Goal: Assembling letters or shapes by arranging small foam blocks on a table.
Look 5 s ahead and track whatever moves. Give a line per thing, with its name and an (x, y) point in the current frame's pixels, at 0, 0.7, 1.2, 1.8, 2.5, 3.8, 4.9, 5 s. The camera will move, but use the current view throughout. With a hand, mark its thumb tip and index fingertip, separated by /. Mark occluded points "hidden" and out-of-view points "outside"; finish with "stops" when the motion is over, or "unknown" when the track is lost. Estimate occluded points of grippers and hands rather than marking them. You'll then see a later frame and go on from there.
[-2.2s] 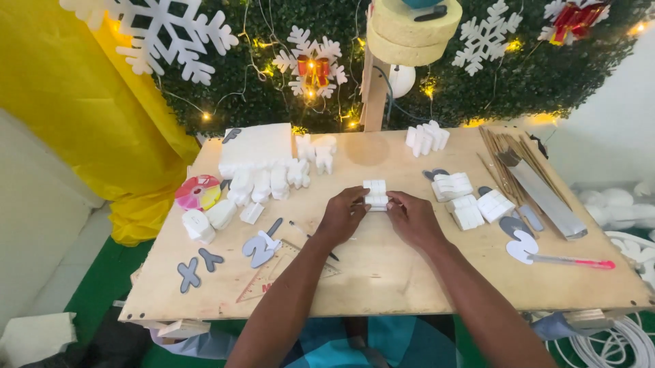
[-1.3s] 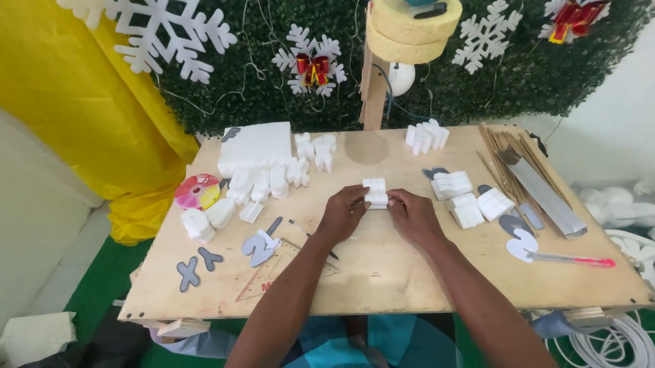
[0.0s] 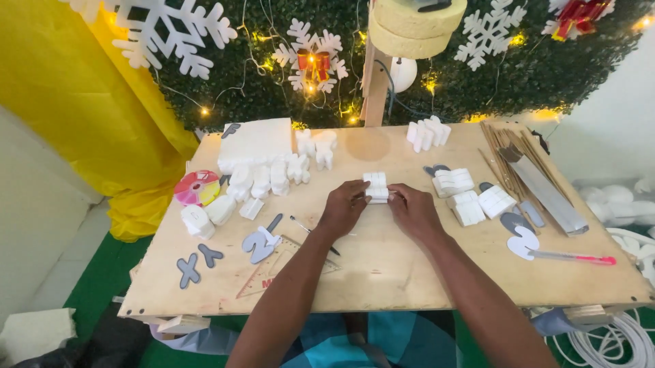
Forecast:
left hand: (368, 198)/(369, 183) (366, 195)/(369, 181) (368, 193)/(369, 179) (365, 191)/(367, 178) (366, 190)/(367, 176) (365, 187)/(366, 172) stops
right hand: (395, 196)/(388, 189) (395, 193)/(387, 188) (395, 192)/(388, 187) (393, 190)/(387, 188) (392, 187)/(386, 188) (392, 185)/(386, 186) stops

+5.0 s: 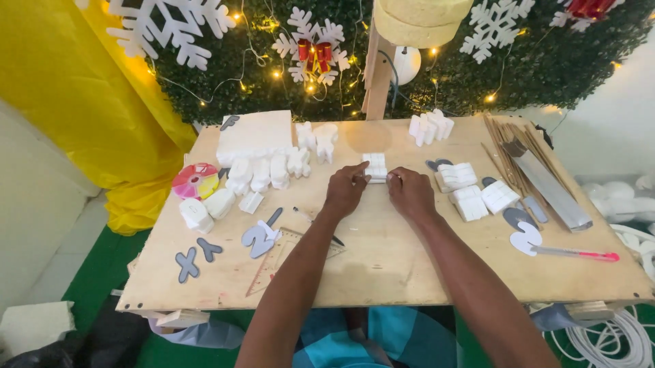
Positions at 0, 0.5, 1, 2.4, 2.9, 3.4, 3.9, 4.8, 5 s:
thick white foam X block: (376, 168) (376, 167) (375, 165) (374, 163) (375, 163) (374, 162) (370, 160) (366, 157) (361, 158)
thin white foam X slice: hidden hidden hidden hidden hidden hidden (381, 160) (388, 155) (396, 157)
right hand: (394, 174)/(389, 178) (394, 175)/(389, 179) (394, 173)/(389, 177) (394, 171)/(390, 177) (392, 170)/(389, 176) (393, 170)/(389, 175) (393, 169)/(390, 174) (395, 163)/(394, 155) (406, 163)/(405, 158)

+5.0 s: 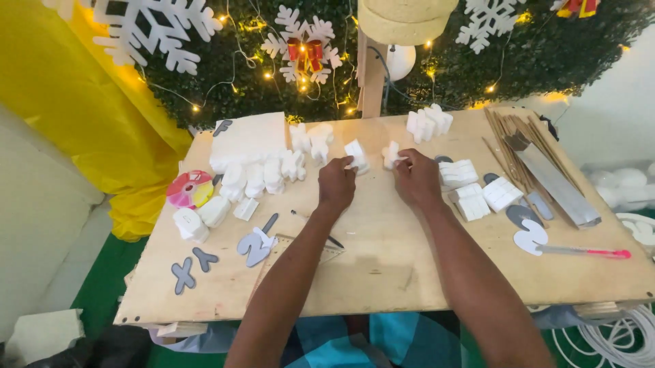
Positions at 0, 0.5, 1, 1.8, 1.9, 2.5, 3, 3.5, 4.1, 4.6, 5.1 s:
thick white foam X block: (356, 156) (361, 211) (371, 232) stops
thin white foam X slice: (392, 154) (401, 194) (385, 206) (352, 199) (345, 195) (347, 193) (347, 199) (349, 198) (333, 187) (323, 191) (328, 190)
left hand: (351, 169)/(350, 159) (351, 221)/(356, 210) (365, 207)/(363, 195) (340, 199)/(334, 182) (331, 195)/(325, 179) (336, 208)/(340, 196) (342, 216)/(331, 193) (347, 214)/(339, 196) (329, 197)/(327, 202) (321, 200)/(312, 192) (328, 207)/(324, 200)
right hand: (402, 160)/(401, 154) (417, 198)/(411, 193) (408, 212)/(394, 203) (397, 208)/(386, 194) (397, 207)/(386, 194) (396, 205)/(390, 196) stops

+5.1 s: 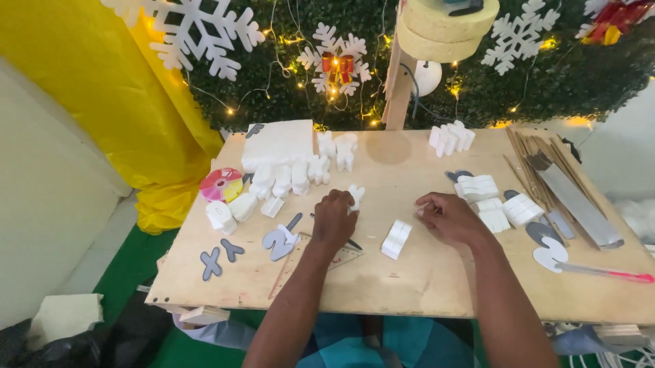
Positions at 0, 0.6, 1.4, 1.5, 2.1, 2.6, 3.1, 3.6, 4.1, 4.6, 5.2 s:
thick white foam X block: (395, 239) (395, 239) (395, 239) (395, 239) (402, 242) (406, 215) (407, 215) (408, 211) (401, 215) (409, 210) (408, 213)
thin white foam X slice: (355, 196) (323, 134) (330, 137) stops
left hand: (353, 213)/(351, 206) (325, 145)/(319, 138) (338, 137)/(331, 131) (362, 167)/(362, 153) (398, 260)/(409, 222) (399, 234)/(397, 198) (399, 234)/(396, 208) (400, 232)/(406, 208) (391, 225)/(398, 212) (399, 231)/(413, 213) (392, 224)/(398, 208)
right hand: (422, 215)/(417, 208) (424, 213)/(418, 206) (425, 213)/(418, 206) (424, 213)/(418, 207) (428, 214)/(418, 208) (423, 212)/(418, 207) (424, 212)/(419, 209) (416, 230)/(413, 196) stops

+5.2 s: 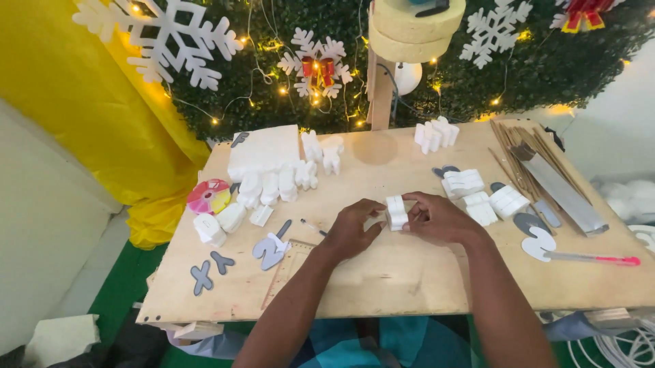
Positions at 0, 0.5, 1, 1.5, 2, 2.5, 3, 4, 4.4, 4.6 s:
thick white foam X block: (396, 213) (392, 200) (391, 196) (389, 193) (388, 193) (388, 192) stops
left hand: (379, 225)/(384, 209) (382, 215)/(378, 194) (388, 206)/(385, 183) (384, 201)/(380, 180) (386, 198)/(379, 180) (382, 199)/(377, 179) (385, 196)/(379, 177) stops
right hand: (404, 230)/(400, 200) (400, 214)/(399, 192) (405, 204)/(394, 186) (407, 202)/(395, 184) (405, 201)/(395, 183) (404, 199)/(395, 183) (404, 199)/(394, 182) stops

